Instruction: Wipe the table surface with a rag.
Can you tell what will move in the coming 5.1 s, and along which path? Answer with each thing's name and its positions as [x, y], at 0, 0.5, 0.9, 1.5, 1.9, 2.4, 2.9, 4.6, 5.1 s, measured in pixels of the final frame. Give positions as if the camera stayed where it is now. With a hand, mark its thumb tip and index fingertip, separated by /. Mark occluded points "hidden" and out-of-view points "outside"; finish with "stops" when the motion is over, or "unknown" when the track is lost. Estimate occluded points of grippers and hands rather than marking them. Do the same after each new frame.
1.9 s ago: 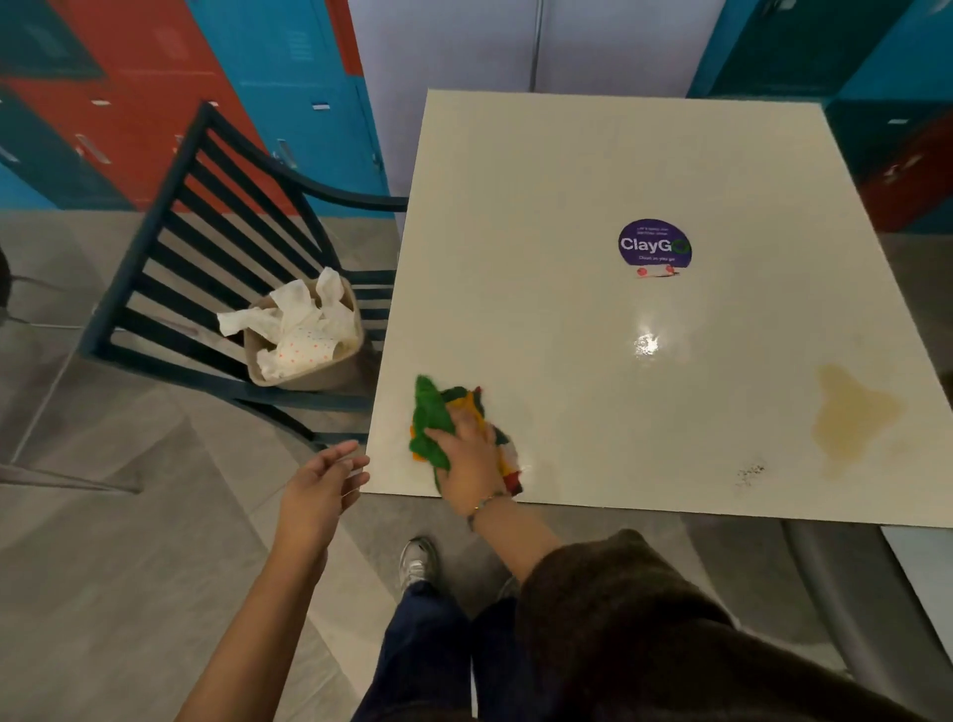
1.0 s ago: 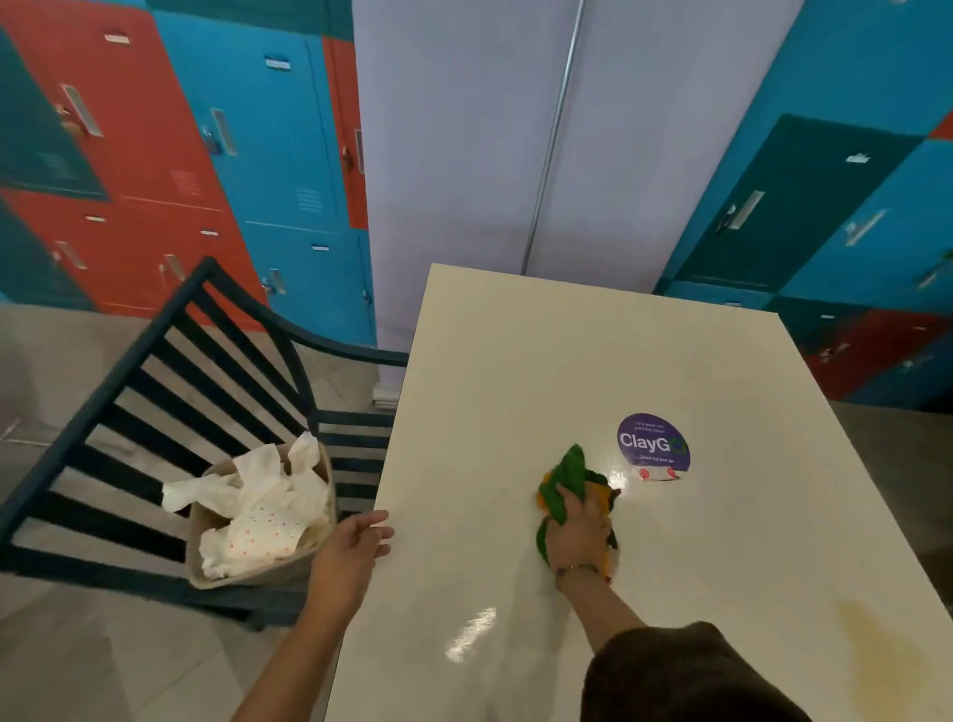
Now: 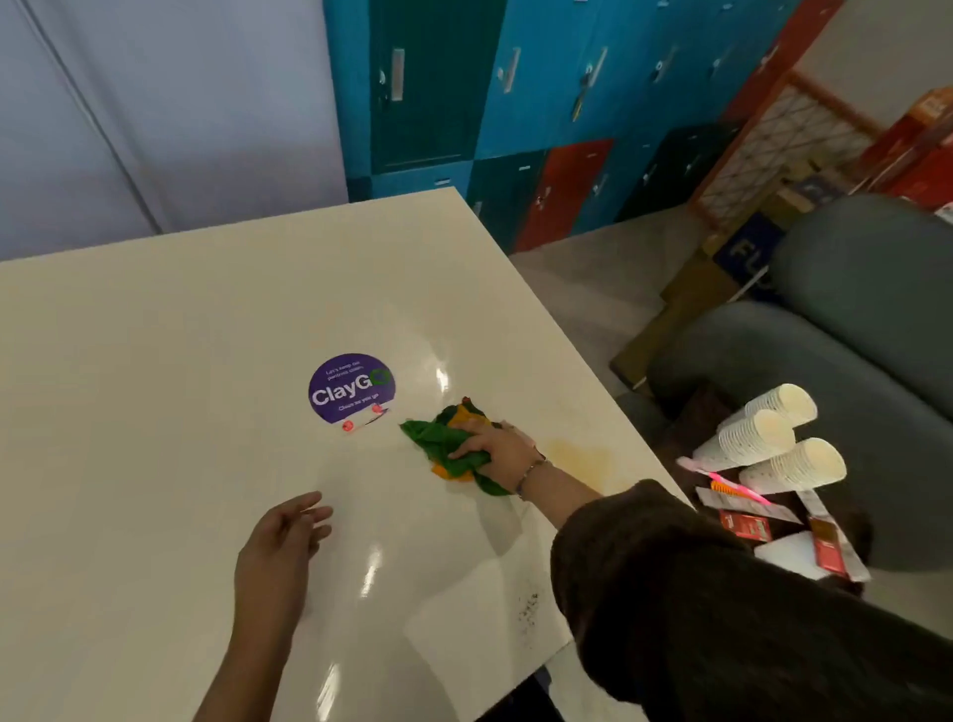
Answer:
green multicolored rag: [457, 444] [525, 362] [608, 506] [572, 388] [569, 475] [590, 444] [561, 455] outside outside
left hand: [305, 518]/[325, 495] [427, 575]/[430, 547] [477, 577]/[480, 545] [486, 638]/[494, 603] [512, 645]/[513, 611] [530, 653]/[532, 618] outside/[506, 703] outside outside
right hand: [476, 464]/[451, 453] [537, 374]/[516, 372] [613, 542]/[584, 519] [579, 404]/[558, 389] [582, 500]/[555, 481] [589, 472]/[573, 442] [573, 484]/[548, 461] outside unknown

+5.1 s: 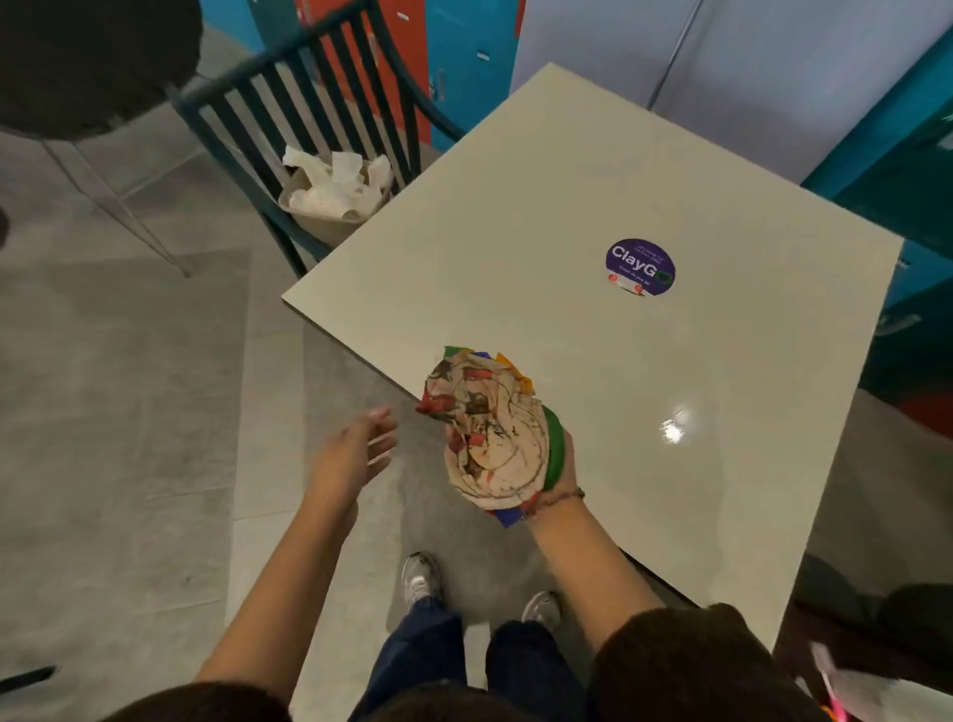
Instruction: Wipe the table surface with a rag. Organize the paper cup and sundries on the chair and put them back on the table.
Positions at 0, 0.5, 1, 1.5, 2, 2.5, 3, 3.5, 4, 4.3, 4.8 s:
green multicolored rag: [487, 432] [578, 481] [709, 499] [777, 496] [591, 433] [460, 349] [365, 267] [330, 223] [319, 218] hidden hidden
left hand: [377, 415]/[393, 410] [521, 397]/[526, 400] [695, 533]/[695, 503] [612, 489]/[627, 484] [477, 448]/[495, 444] [278, 362]/[297, 357] [256, 254]/[272, 249] [284, 207]/[299, 206] [469, 261]/[485, 269] [623, 425]/[641, 443] [820, 702]/outside

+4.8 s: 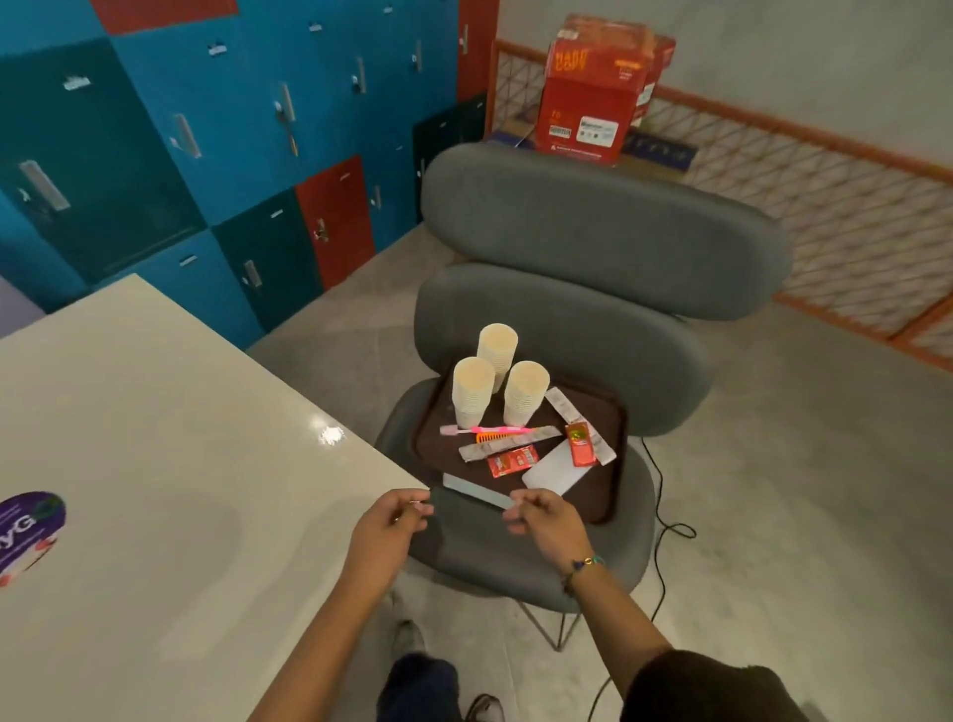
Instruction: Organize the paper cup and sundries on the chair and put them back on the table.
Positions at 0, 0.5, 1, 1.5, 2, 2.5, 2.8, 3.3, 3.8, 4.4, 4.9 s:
stack of paper cups: [472, 392] [472, 392] [474, 394] [394, 362] [132, 382] [27, 334] [35, 318] stops
stack of paper cups: [524, 393] [524, 393] [528, 392] [484, 360] [241, 320] [106, 281] stops
left hand: [414, 506]/[429, 499] [473, 414]/[443, 392] [492, 404]/[458, 376] [435, 356]/[379, 348] [175, 360]/[109, 373] [56, 321]/outside [56, 304]/outside [86, 334]/[36, 341] [338, 387]/[344, 379] [473, 395]/[479, 386] [435, 389]/[437, 381]
right hand: [520, 509]/[512, 506] [519, 416]/[544, 403] [506, 401]/[542, 382] [465, 383]/[489, 348] [224, 352]/[238, 309] [88, 301]/[107, 270] [83, 291]/[109, 266] [137, 320]/[161, 291] [411, 410]/[399, 391] [504, 396]/[522, 377] [480, 362]/[503, 344]

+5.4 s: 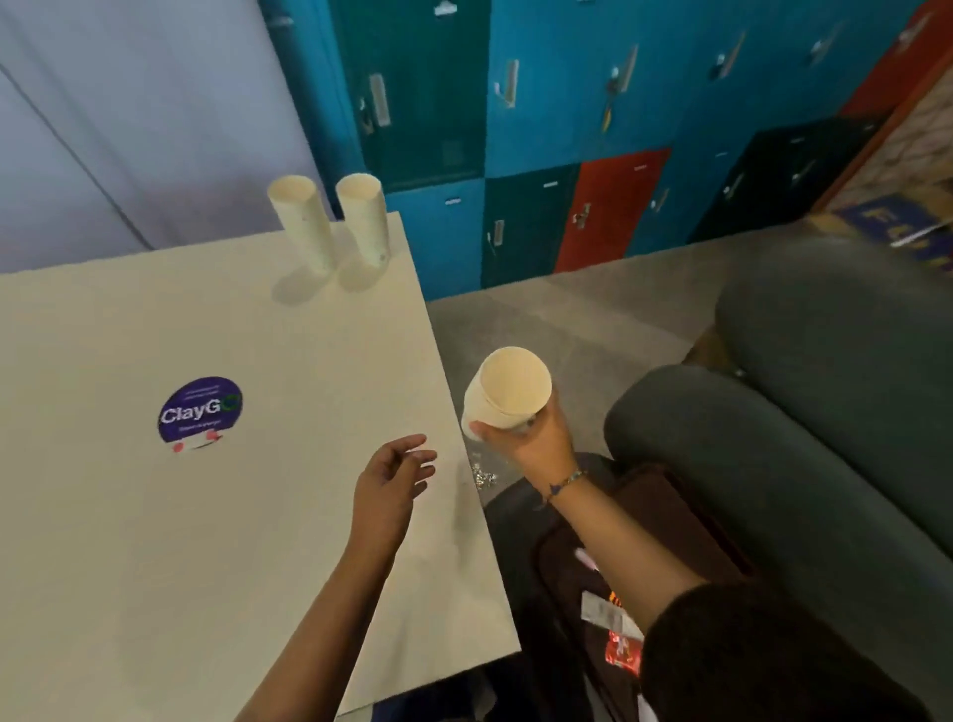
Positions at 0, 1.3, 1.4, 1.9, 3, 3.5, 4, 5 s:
stack of paper cups: [506, 392] [305, 264] stops
bunch of toothbrushes, orange comb and sachet: [610, 618] [610, 618] [610, 618] [610, 618] [657, 634] [654, 646] [715, 582] [437, 302]
red and gold sachet: [748, 711] [748, 711] [748, 711] [748, 711] [747, 695] [774, 696] [749, 601] hidden
left hand: [414, 448]/[426, 435] [237, 343]/[246, 331] [276, 353]/[286, 340] [528, 498]/[538, 494] [645, 665]/[666, 607] [644, 645]/[646, 620] [723, 609]/[716, 578] [316, 240]/[328, 224]
right hand: [480, 427]/[512, 375] [317, 311]/[342, 290] [357, 336]/[364, 323] [596, 582]/[593, 567] [733, 694]/[779, 693] [778, 721]/[794, 699] [748, 595]/[720, 573] [419, 274]/[426, 278]

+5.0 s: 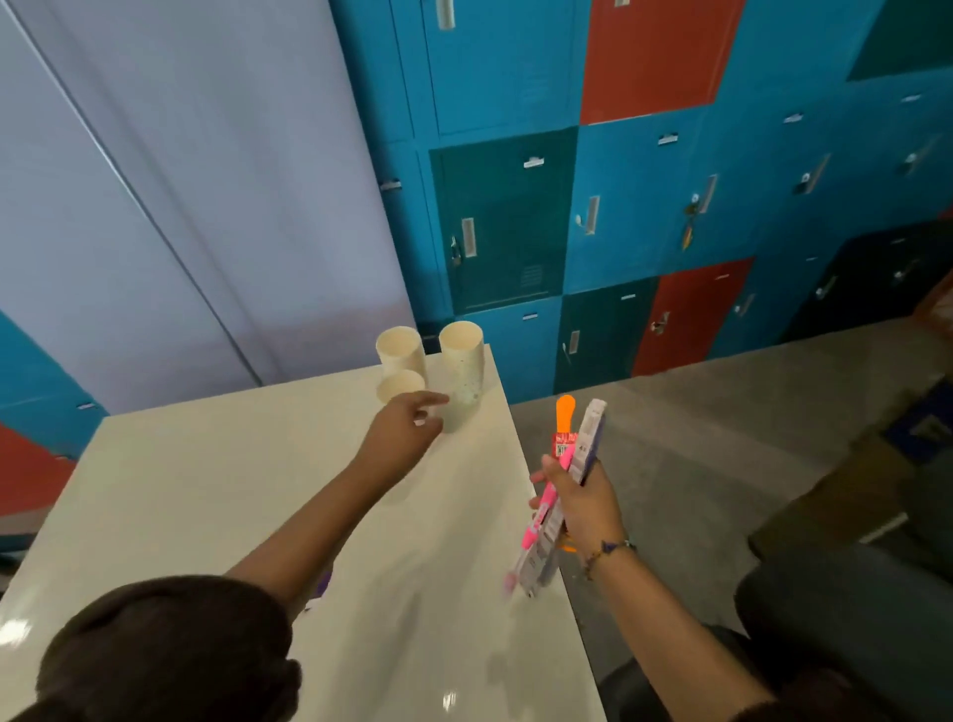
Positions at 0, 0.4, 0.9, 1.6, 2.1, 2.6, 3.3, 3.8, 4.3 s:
single paper cup: hidden [400, 385] [390, 339] [474, 422] [461, 425] [467, 432] [473, 432] stops
bunch of toothbrushes, orange comb and sachet: [563, 484] [516, 452] [524, 441] [494, 332] [463, 377] [464, 390] [457, 387] [457, 382] [465, 380]
left hand: [437, 417]/[447, 397] [398, 403]/[399, 395] [389, 351]/[390, 343] [460, 458]/[474, 438] [467, 431]/[474, 420] [472, 436]/[480, 416] [471, 435]/[474, 417] [468, 434]/[478, 415] [471, 438]/[480, 431]
right hand: [545, 454]/[549, 455] [508, 423]/[514, 423] [513, 414]/[520, 417] [481, 325]/[495, 311] [453, 406]/[466, 393] [451, 394]/[466, 390] [456, 393]/[459, 396] [460, 393]/[471, 376] [464, 412]/[479, 389]

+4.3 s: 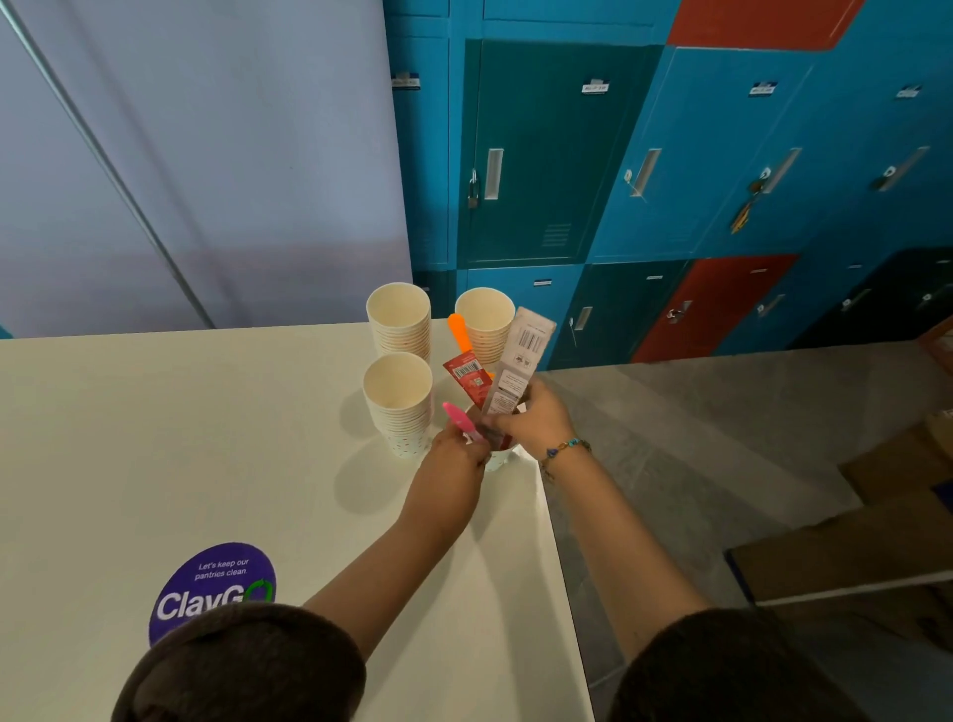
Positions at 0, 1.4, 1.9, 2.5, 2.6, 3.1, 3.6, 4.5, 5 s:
white bottle with red cap: hidden outside outside outside outside hidden outside [402, 489] [394, 492]
packaged pink toothbrush: hidden outside outside outside outside outside outside [295, 607] [449, 548]
left hand: [484, 452]/[496, 443] outside outside outside outside outside outside [259, 696]/[266, 654] [418, 613]/[418, 584]
right hand: [480, 418]/[501, 386] outside outside outside outside outside outside [389, 493]/[391, 454] [467, 496]/[457, 487]

